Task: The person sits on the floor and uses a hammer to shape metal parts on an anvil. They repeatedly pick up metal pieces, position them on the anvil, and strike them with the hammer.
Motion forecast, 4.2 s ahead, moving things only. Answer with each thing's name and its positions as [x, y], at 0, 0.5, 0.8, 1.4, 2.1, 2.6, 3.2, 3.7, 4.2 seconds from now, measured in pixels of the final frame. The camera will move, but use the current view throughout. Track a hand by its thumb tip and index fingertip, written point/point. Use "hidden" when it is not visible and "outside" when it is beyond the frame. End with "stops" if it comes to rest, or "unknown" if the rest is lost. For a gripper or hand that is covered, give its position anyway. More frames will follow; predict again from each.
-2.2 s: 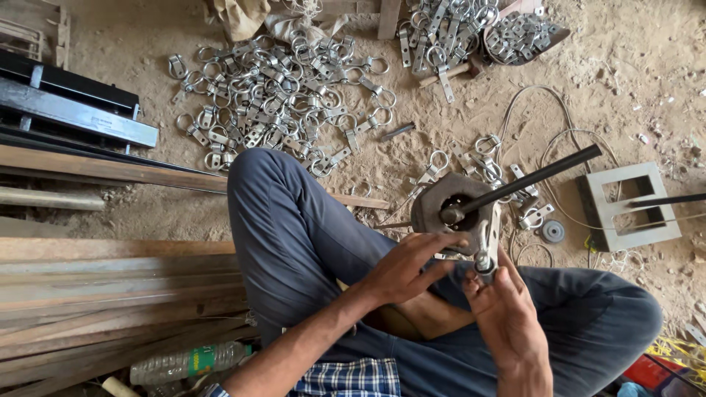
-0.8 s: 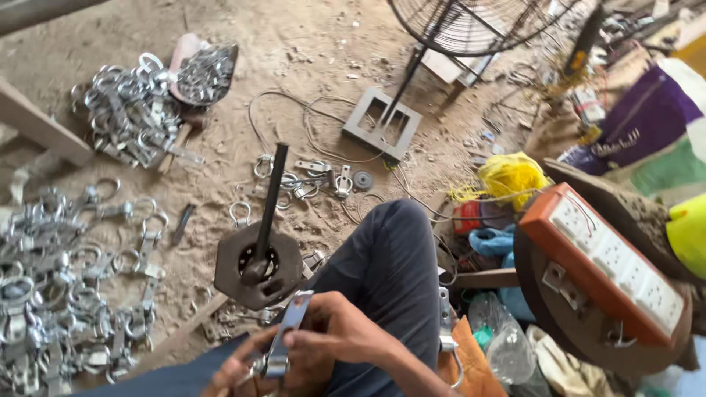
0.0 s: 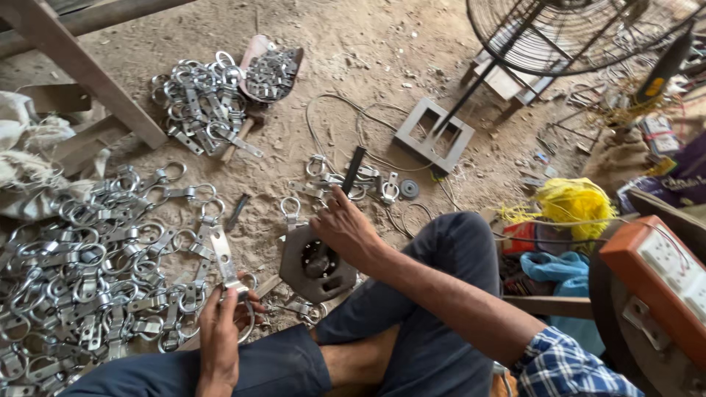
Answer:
hammer with dark metal handle: [340, 204] [362, 218] [369, 213] [376, 224] [381, 229] [382, 228] [381, 228] [372, 227] [359, 214]
silver metal strap with ring: [231, 281] [245, 276] [253, 273] [263, 275] [276, 275] [271, 284] [278, 281] stops
left hand: [228, 289]/[244, 275] [233, 284]/[255, 272] [242, 283]/[262, 273] [252, 282]/[272, 270] [276, 287]/[288, 292] [278, 293]/[270, 280] [280, 291]/[267, 281] [292, 300]/[271, 279] [291, 303]/[268, 282]
right hand: [339, 235]/[313, 210] [346, 237]/[360, 218] [355, 220]/[368, 215] [356, 230]/[368, 225] [360, 235]/[366, 224] [358, 234]/[368, 227] [361, 240]/[362, 224] [352, 240]/[346, 223] [355, 229]/[354, 220]

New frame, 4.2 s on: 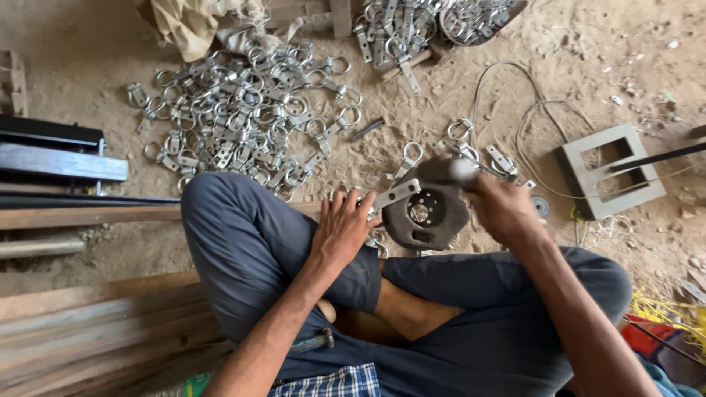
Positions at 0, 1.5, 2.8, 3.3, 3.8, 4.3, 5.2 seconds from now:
hammer with dark metal handle: [485, 185] [472, 193] [523, 172] [528, 188] [546, 197] [574, 218] [537, 191]
silver metal strap with ring: [382, 200] [380, 198] [382, 199] [388, 196] [384, 179] [369, 181] [368, 177]
left hand: [378, 221]/[372, 193] [374, 220]/[366, 191] [376, 214]/[369, 194] [372, 198]/[375, 199] [383, 190]/[378, 181] [371, 189]/[369, 184] [369, 193]/[364, 176]
right hand: [472, 196]/[476, 188] [460, 188]/[466, 184] [497, 170]/[514, 166] [497, 182]/[514, 181] [508, 187]/[528, 192] [543, 218]/[555, 212] [511, 186]/[525, 179]

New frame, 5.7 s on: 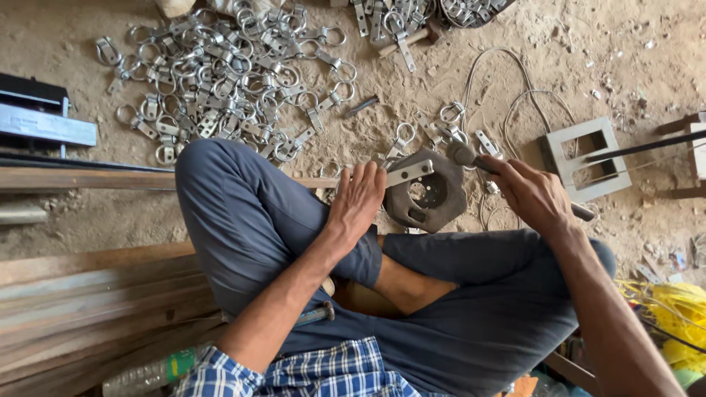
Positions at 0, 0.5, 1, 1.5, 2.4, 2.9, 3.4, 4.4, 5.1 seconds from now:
hammer with dark metal handle: [511, 176] [465, 169] [476, 173] [467, 180] [484, 170] [475, 181] [481, 176] [490, 169] [470, 189]
left hand: [366, 189]/[373, 176] [372, 185]/[372, 173] [388, 191]/[384, 174] [394, 207]/[371, 176] [384, 205]/[373, 166] [385, 212]/[375, 180] [387, 209]/[376, 172] stops
right hand: [493, 178]/[487, 156] [452, 183]/[443, 154] [466, 180]/[462, 154] [453, 188]/[441, 161] [479, 175]/[454, 154] [475, 186]/[445, 163] [474, 187]/[449, 162] [477, 181]/[458, 166] [463, 201]/[435, 177]

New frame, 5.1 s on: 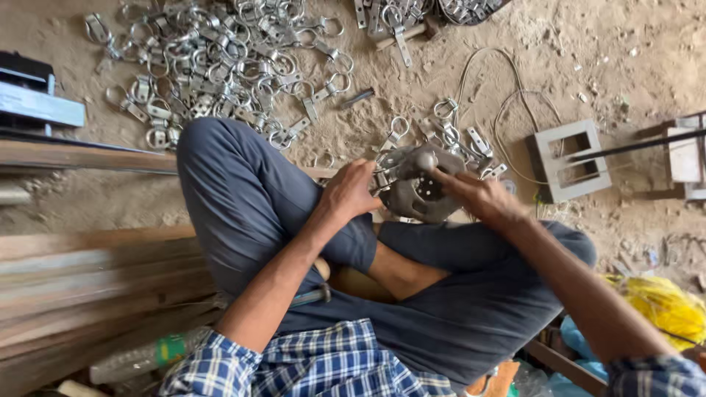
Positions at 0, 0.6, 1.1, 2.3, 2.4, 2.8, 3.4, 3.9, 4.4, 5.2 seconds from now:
hammer with dark metal handle: [461, 185] [460, 185] [460, 182] [471, 177] [472, 178] [493, 166] [489, 198] [485, 181] [486, 192] [483, 192]
silver metal strap with ring: [387, 176] [381, 183] [379, 180] [378, 182] [375, 178] [362, 161] [353, 176] [346, 166] [359, 165] [395, 159]
dark hexagonal anvil block: [425, 185] [425, 185] [425, 185] [425, 185] [425, 185] [432, 191] [440, 182] [437, 173] [433, 181] [427, 187]
left hand: [379, 199]/[371, 176] [380, 205]/[368, 180] [376, 206]/[365, 176] [370, 201]/[360, 177] [373, 197]/[358, 169] [368, 169]/[379, 167] [374, 176]/[378, 171] [365, 165]/[368, 170] [373, 176]/[376, 173] [397, 197]/[397, 160]
right hand: [453, 197]/[428, 172] [472, 185]/[432, 167] [454, 190]/[434, 163] [463, 183]/[446, 158] [464, 181]/[454, 152] [484, 147]/[480, 149] [476, 191]/[485, 180] [470, 178]/[478, 171] [473, 186]/[475, 172] [469, 186]/[471, 179]

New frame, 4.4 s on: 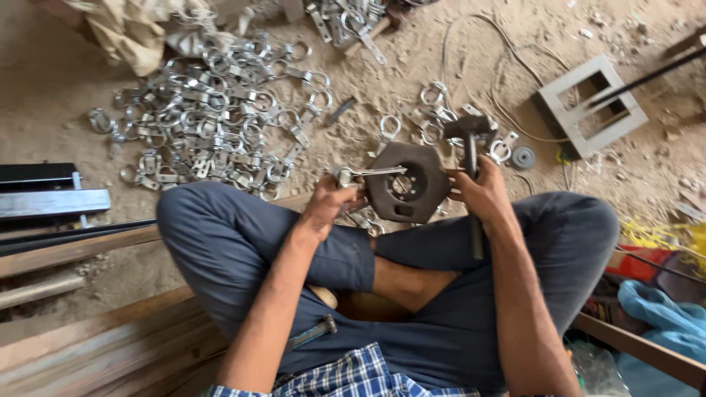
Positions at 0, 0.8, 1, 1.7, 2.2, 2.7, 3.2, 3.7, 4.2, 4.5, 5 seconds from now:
hammer with dark metal handle: [472, 176] [471, 176] [473, 178] [483, 170] [479, 172] [479, 173] [486, 174] [549, 204] [542, 201] [548, 199] [543, 210]
silver metal strap with ring: [359, 174] [389, 161] [398, 158] [392, 181] [398, 175] [404, 178] stops
steel punch with mushroomed head: [312, 333] [312, 333] [312, 333] [312, 333] [312, 333] [310, 329] [322, 316] [418, 157] [440, 172] [439, 167] [428, 168]
left hand: [352, 190]/[355, 186] [380, 205]/[373, 168] [382, 185]/[380, 167] [390, 198]/[399, 180] [400, 203]/[406, 176] [302, 348]/[298, 323] [313, 347]/[316, 323] [440, 166]/[435, 151] [457, 180]/[460, 163] [452, 177]/[456, 164] [445, 177]/[446, 161]
right hand: [457, 174]/[457, 158] [455, 174]/[457, 166] [455, 171]/[454, 163] [470, 161]/[473, 154] [467, 163]/[471, 156] [465, 164]/[470, 156] [474, 165]/[482, 158] [531, 199]/[537, 188] [528, 195]/[534, 182] [556, 190]/[534, 186] [562, 200]/[535, 190]

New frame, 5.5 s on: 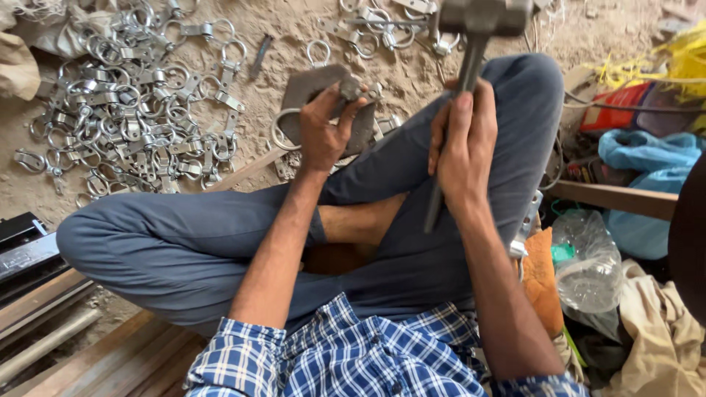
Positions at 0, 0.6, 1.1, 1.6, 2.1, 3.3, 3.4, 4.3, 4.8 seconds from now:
hammer with dark metal handle: [462, 94] [432, 157] [456, 154] [504, 214] [505, 198] [402, 131] [398, 130] [500, 205] [492, 185]
silver metal strap with ring: [359, 99] [359, 99] [359, 99] [359, 99] [352, 118] [348, 114] [340, 119] stops
steel punch with mushroomed head: [345, 96] [365, 97] [368, 108] [312, 98] [275, 128] [278, 127] [271, 131] [277, 117] [313, 107]
left hand: [364, 99]/[359, 83] [372, 103]/[365, 82] [375, 113]/[369, 91] [323, 100]/[327, 90] [305, 136]/[285, 132] [305, 132]/[288, 138] [298, 134]/[280, 140] [282, 123]/[286, 114] [336, 102]/[332, 93]
right hand: [466, 94]/[448, 87] [421, 150]/[414, 144] [425, 166]/[463, 146] [519, 193]/[489, 202] [515, 192]/[492, 200] [389, 145]/[383, 124] [386, 147]/[380, 125] [485, 219]/[475, 193] [479, 200]/[472, 176]

